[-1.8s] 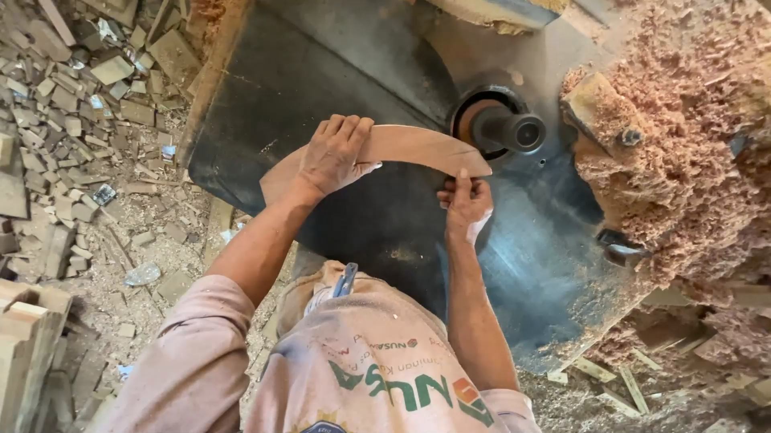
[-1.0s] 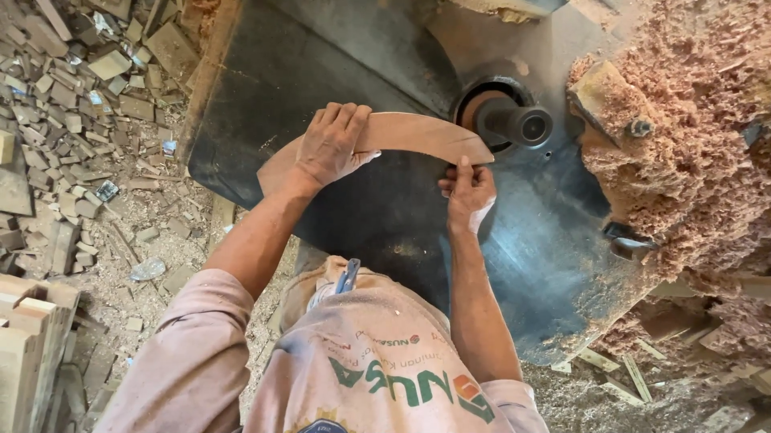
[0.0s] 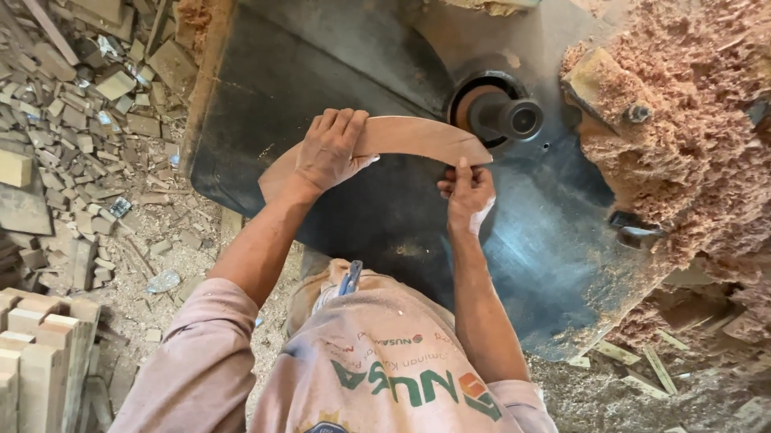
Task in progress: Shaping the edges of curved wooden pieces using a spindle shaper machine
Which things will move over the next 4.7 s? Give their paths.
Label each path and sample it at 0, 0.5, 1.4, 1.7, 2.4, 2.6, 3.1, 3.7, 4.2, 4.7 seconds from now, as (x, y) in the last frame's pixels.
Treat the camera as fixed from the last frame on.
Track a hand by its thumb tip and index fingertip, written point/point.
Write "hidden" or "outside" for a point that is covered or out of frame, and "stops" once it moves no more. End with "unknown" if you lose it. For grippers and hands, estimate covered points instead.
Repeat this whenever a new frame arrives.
curved wooden piece: (376, 135) (376, 132) (372, 127) (368, 125) (376, 128) (374, 127) (374, 123) (370, 119) (363, 116) (368, 123)
left hand: (373, 155)/(365, 115) (371, 155)/(364, 112) (365, 151)/(358, 109) (362, 149)/(354, 107) (368, 151)/(361, 110) (369, 152)/(360, 108) (364, 148)/(358, 105) (361, 147)/(353, 102) (357, 142)/(349, 98) (371, 138)/(356, 101)
right hand: (466, 158)/(460, 171) (465, 155)/(460, 169) (458, 148)/(453, 164) (455, 145)/(451, 160) (461, 152)/(457, 167) (461, 151)/(456, 165) (458, 146)/(453, 162) (454, 141)/(449, 156) (448, 141)/(445, 156) (452, 156)/(448, 169)

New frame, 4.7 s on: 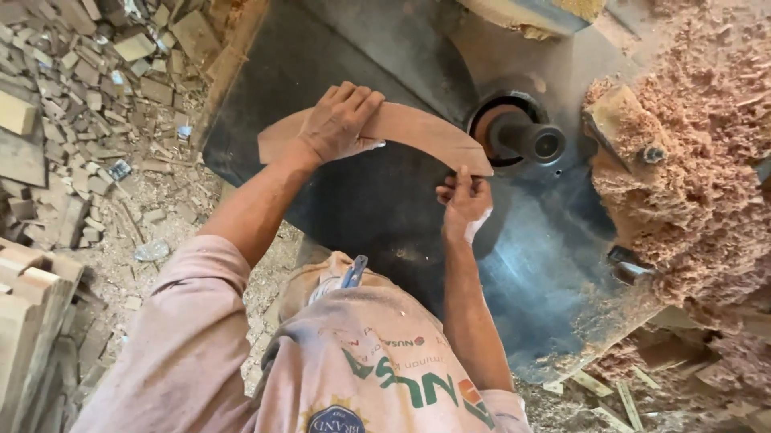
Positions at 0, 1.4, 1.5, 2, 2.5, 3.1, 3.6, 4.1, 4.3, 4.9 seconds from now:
curved wooden piece: (388, 121) (390, 111) (390, 110) (387, 107) (385, 104) (378, 97) (387, 116) (393, 114) (396, 111) (394, 107)
left hand: (388, 137)/(380, 99) (381, 131)/(382, 88) (378, 132)/(382, 88) (376, 128)/(377, 84) (375, 125)/(375, 82) (367, 120)/(369, 74) (380, 130)/(383, 92) (383, 134)/(390, 90) (386, 132)/(392, 89) (386, 127)/(391, 84)
right hand: (466, 167)/(459, 178) (472, 153)/(463, 168) (470, 152)/(462, 167) (468, 149)/(460, 163) (465, 145)/(458, 160) (460, 137)/(453, 154) (466, 167)/(457, 179) (472, 164)/(462, 179) (473, 162)/(464, 176) (474, 157)/(464, 171)

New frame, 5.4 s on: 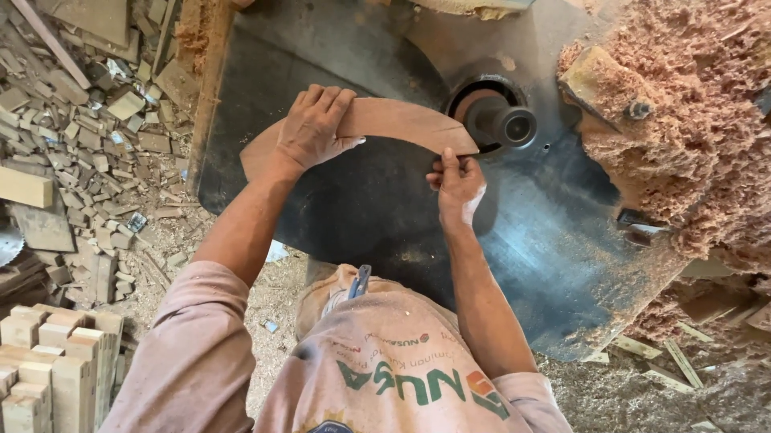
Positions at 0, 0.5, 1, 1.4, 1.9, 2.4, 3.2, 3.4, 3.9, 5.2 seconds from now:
curved wooden piece: (361, 117) (358, 115) (355, 113) (353, 111) (350, 108) (368, 162) (425, 306) (428, 311) (424, 300) (427, 297)
left hand: (357, 136)/(353, 96) (358, 135)/(350, 93) (353, 134)/(347, 91) (351, 132)/(345, 90) (350, 129)/(342, 85) (320, 173)/(312, 134) (387, 320)/(393, 289) (409, 336)/(415, 321) (400, 315)/(417, 303) (390, 312)/(416, 298)
right hand: (451, 148)/(446, 163) (447, 144)/(443, 160) (445, 142)/(440, 158) (442, 140)/(438, 156) (440, 136)/(436, 154) (411, 191)/(423, 190) (494, 323)/(511, 293) (513, 316)/(511, 287) (516, 291)/(518, 285) (503, 288)/(497, 287)

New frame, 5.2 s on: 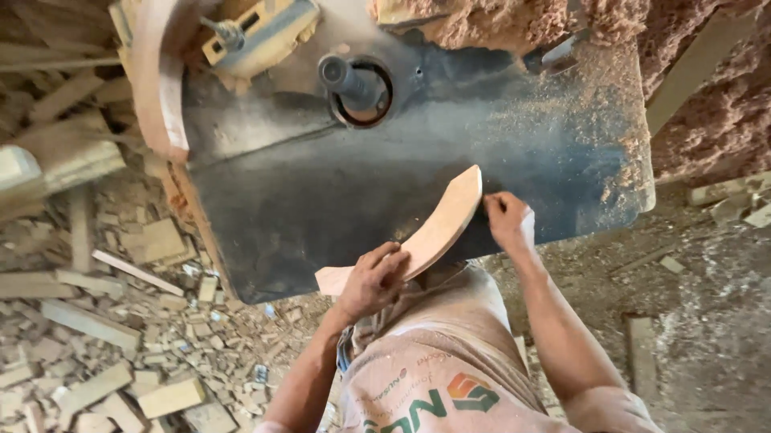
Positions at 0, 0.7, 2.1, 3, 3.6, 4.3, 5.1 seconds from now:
curved wooden piece: (419, 249) (370, 207) (307, 223) (321, 221) (325, 222) (362, 264) (370, 260)
curled piece of sandpaper: (558, 54) (558, 54) (558, 54) (552, 55) (554, 63) (586, 107) (421, 183)
left hand: (401, 282)/(406, 254) (332, 215)/(327, 216) (301, 239)/(267, 222) (340, 237)/(304, 210) (323, 237)/(308, 216) (362, 264)/(364, 248) (367, 274)/(369, 245)
right hand: (489, 199)/(486, 202) (469, 200)/(486, 174) (430, 261)/(431, 253) (521, 68)/(538, 31) (554, 70)/(561, 55) (569, 102)/(571, 99) (409, 189)/(407, 179)

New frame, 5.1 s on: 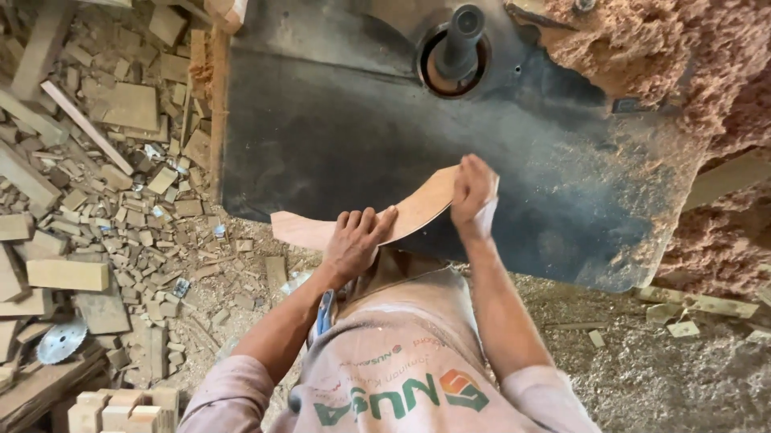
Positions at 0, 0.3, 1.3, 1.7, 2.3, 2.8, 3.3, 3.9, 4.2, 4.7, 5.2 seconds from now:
curved wooden piece: (385, 224) (383, 225) (347, 140) (348, 106) (346, 76) (342, 71) (339, 69) (335, 65) (341, 74) (343, 68) (339, 64)
curled piece of sandpaper: (464, 174) (458, 188) (571, 198) stops
left hand: (374, 236)/(394, 209) (371, 235)/(392, 211) (328, 162)/(311, 124) (329, 129)/(313, 89) (324, 98)/(308, 60) (320, 96)/(304, 58) (319, 93)/(301, 55) (315, 92)/(296, 54) (321, 98)/(304, 58) (319, 95)/(301, 54) (318, 95)/(297, 53)
right hand: (459, 173)/(461, 163) (448, 196)/(450, 185) (424, 175)/(428, 180) (430, 124)/(428, 141) (428, 86)/(426, 107) (424, 79)/(423, 99) (422, 75)/(421, 97) (417, 73)/(417, 93) (423, 86)/(423, 104) (423, 79)/(422, 98) (417, 72)/(415, 92)

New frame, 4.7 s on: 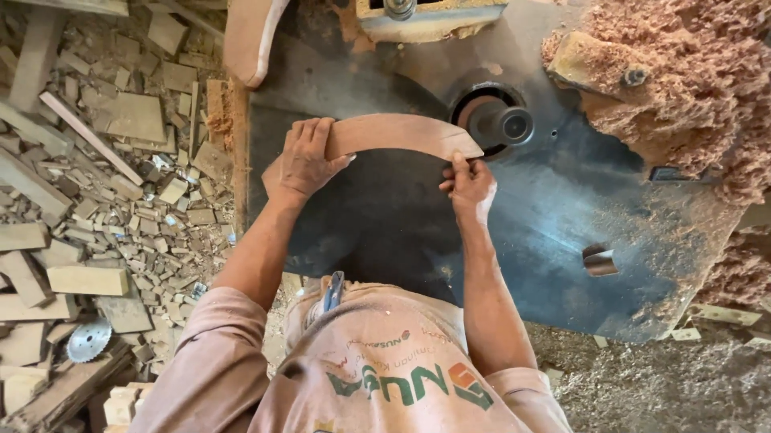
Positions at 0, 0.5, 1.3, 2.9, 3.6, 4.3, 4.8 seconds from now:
curved wooden piece: (372, 131) (369, 128) (359, 128) (259, 129) (244, 136) (244, 136) hidden
curved wooden piece: (251, 32) (251, 32) (251, 32) (251, 32) outside (302, 195) (367, 266)
left hand: (347, 157)/(330, 119) (346, 157)/(326, 119) (316, 143)/(296, 124) (253, 152)/(238, 146) (296, 22)/outside (279, 252)/(286, 241) (344, 314)/(355, 324)
right hand: (458, 153)/(456, 168) (454, 147)/(449, 164) (430, 145)/(435, 151) (341, 185)/(348, 171) (284, 171)/(290, 160) (394, 247)/(404, 228) (446, 257)/(455, 240)

